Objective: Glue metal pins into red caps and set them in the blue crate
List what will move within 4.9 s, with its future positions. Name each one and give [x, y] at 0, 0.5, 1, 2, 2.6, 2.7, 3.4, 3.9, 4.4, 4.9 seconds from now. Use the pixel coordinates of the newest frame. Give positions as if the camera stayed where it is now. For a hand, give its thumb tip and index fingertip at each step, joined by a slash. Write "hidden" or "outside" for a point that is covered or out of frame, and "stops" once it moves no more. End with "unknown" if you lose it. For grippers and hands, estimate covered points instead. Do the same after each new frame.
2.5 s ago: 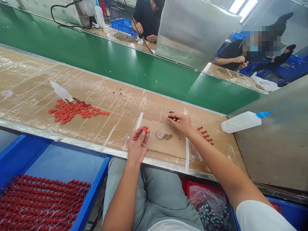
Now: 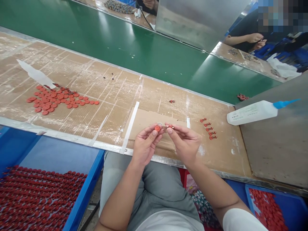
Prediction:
red round cap: [157, 128] [156, 129] [155, 129] [160, 132] [161, 132] [160, 132] [162, 133] [164, 132] [165, 134] [198, 144]
small red and metal pin: [168, 126] [164, 128] [162, 128] [165, 131] [166, 131] [165, 131] [168, 132] [169, 131] [171, 132] [207, 145]
left hand: [156, 131]/[156, 125] [156, 132]/[155, 127] [155, 132]/[154, 127] [160, 136]/[158, 130] [160, 135]/[158, 133] [160, 135]/[158, 133] [163, 138]/[162, 134] [166, 138]/[164, 134] [167, 141]/[165, 134] [168, 143]/[167, 135]
right hand: [169, 132]/[171, 126] [163, 134]/[167, 128] [160, 133]/[163, 127] [164, 135]/[167, 132] [163, 133]/[167, 128] [163, 133]/[166, 129] [165, 134]/[170, 129] [168, 135]/[172, 128] [169, 136]/[173, 130] [200, 147]/[209, 143]

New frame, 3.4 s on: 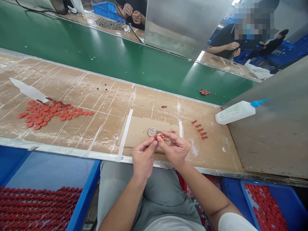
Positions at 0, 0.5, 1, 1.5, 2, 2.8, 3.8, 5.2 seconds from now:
red round cap: [155, 137] [157, 137] [158, 139] [188, 145] [211, 143] [208, 143] stops
small red and metal pin: [161, 136] [161, 135] [163, 136] [195, 145] [215, 143] [212, 142] stops
red round cap: hidden hidden hidden [152, 152] [142, 149] [126, 142] [119, 132] [116, 134]
bunch of red and metal pins: [205, 92] [205, 92] [205, 92] [205, 92] [205, 92] [205, 92] [171, 79] [169, 99]
left hand: [157, 142]/[155, 138] [159, 143]/[157, 139] [160, 145]/[158, 138] [161, 146]/[160, 139] [153, 139]/[153, 135] [120, 135]/[125, 134] [113, 127]/[114, 131] [111, 129]/[112, 131]
right hand: [158, 139]/[162, 134] [161, 139]/[164, 133] [162, 140]/[165, 134] [191, 148]/[198, 143] [213, 144]/[217, 142] [212, 106]/[219, 95] [167, 82]/[169, 80] [166, 87]/[165, 87]

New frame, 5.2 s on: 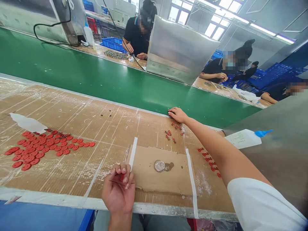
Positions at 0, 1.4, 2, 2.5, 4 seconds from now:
red round cap: [122, 177] [121, 182] [132, 190] [149, 203] [143, 174]
bunch of red and metal pins: [173, 125] [175, 136] stops
left hand: [116, 171]/[117, 174] [115, 174]/[117, 177] [115, 184]/[128, 167] [133, 195]/[150, 177] [141, 176]/[141, 171]
right hand: [169, 112]/[168, 112] [179, 116]/[175, 118] [177, 138]/[173, 135] [150, 208]/[146, 201] [182, 147]/[181, 145]

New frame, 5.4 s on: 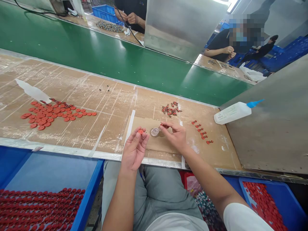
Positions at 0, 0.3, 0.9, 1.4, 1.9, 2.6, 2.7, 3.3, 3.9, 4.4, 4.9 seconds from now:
red round cap: [141, 132] [139, 132] [139, 132] [143, 132] [149, 136] [148, 136] [147, 135] [147, 137] [151, 139] [151, 139] [154, 138]
small red and metal pin: [163, 125] [159, 128] [157, 129] [162, 129] [157, 133] [152, 135] [152, 134] [151, 135] [156, 137] [157, 137] [160, 136]
left hand: [139, 134]/[139, 129] [138, 134]/[138, 129] [138, 134]/[138, 129] [141, 135]/[141, 130] [147, 138]/[148, 133] [146, 138]/[146, 133] [146, 137]/[146, 133] [146, 139]/[145, 135] [151, 143]/[149, 137] [151, 142]/[148, 139] [155, 142]/[153, 138]
right hand: [162, 128]/[161, 123] [159, 130]/[157, 126] [158, 132]/[156, 129] [165, 130]/[166, 126] [158, 139]/[159, 132] [154, 139]/[155, 133] [153, 139]/[154, 132] [152, 140]/[153, 134] [156, 144]/[157, 138] [155, 142]/[158, 137] [158, 141]/[161, 136]

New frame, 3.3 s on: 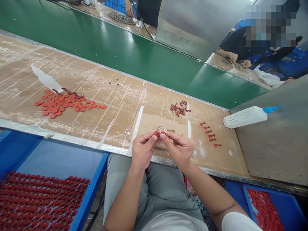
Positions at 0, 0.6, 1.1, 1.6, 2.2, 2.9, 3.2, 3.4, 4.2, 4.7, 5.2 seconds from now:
red round cap: [157, 135] [162, 136] [162, 137] [164, 136] [166, 136] [167, 135] [167, 135] [167, 135] [167, 148] [167, 144] [169, 136]
small red and metal pin: [162, 133] [167, 135] [167, 135] [171, 135] [172, 135] [173, 134] [173, 134] [173, 134] [173, 145] [174, 140] [175, 136]
left hand: [156, 137]/[155, 132] [162, 141]/[160, 135] [161, 140]/[158, 137] [165, 140]/[163, 136] [165, 140]/[164, 137] [167, 140]/[165, 136] [167, 141]/[166, 137] [167, 141]/[165, 137] [169, 149]/[164, 144] [169, 144]/[167, 139] [169, 141]/[167, 134]
right hand: [162, 138]/[164, 131] [166, 142]/[169, 136] [165, 141]/[169, 135] [168, 139]/[172, 134] [169, 138]/[172, 135] [170, 139]/[174, 133] [171, 138]/[174, 133] [172, 137]/[174, 133] [171, 147]/[173, 135] [173, 143]/[175, 131] [174, 140]/[180, 133]

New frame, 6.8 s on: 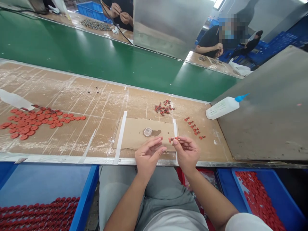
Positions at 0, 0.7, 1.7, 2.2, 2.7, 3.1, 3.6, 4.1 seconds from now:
red round cap: [170, 140] [204, 143] hidden hidden hidden hidden hidden hidden
small red and metal pin: [176, 139] [209, 145] hidden hidden hidden hidden hidden hidden
bunch of red caps with pins: [193, 126] [193, 126] [200, 134] [196, 129] [193, 125] [192, 124] [188, 119] [188, 120]
left hand: [164, 149]/[160, 140] [171, 156]/[172, 153] [133, 176]/[130, 172] [138, 175]/[136, 171] [138, 175]/[138, 171] stops
right hand: [173, 142]/[177, 138] [205, 144]/[208, 141] [200, 139]/[205, 133] [195, 134]/[200, 128] [191, 129]/[195, 124] [188, 128]/[199, 118] [186, 117]/[188, 116] [187, 118]/[186, 118]

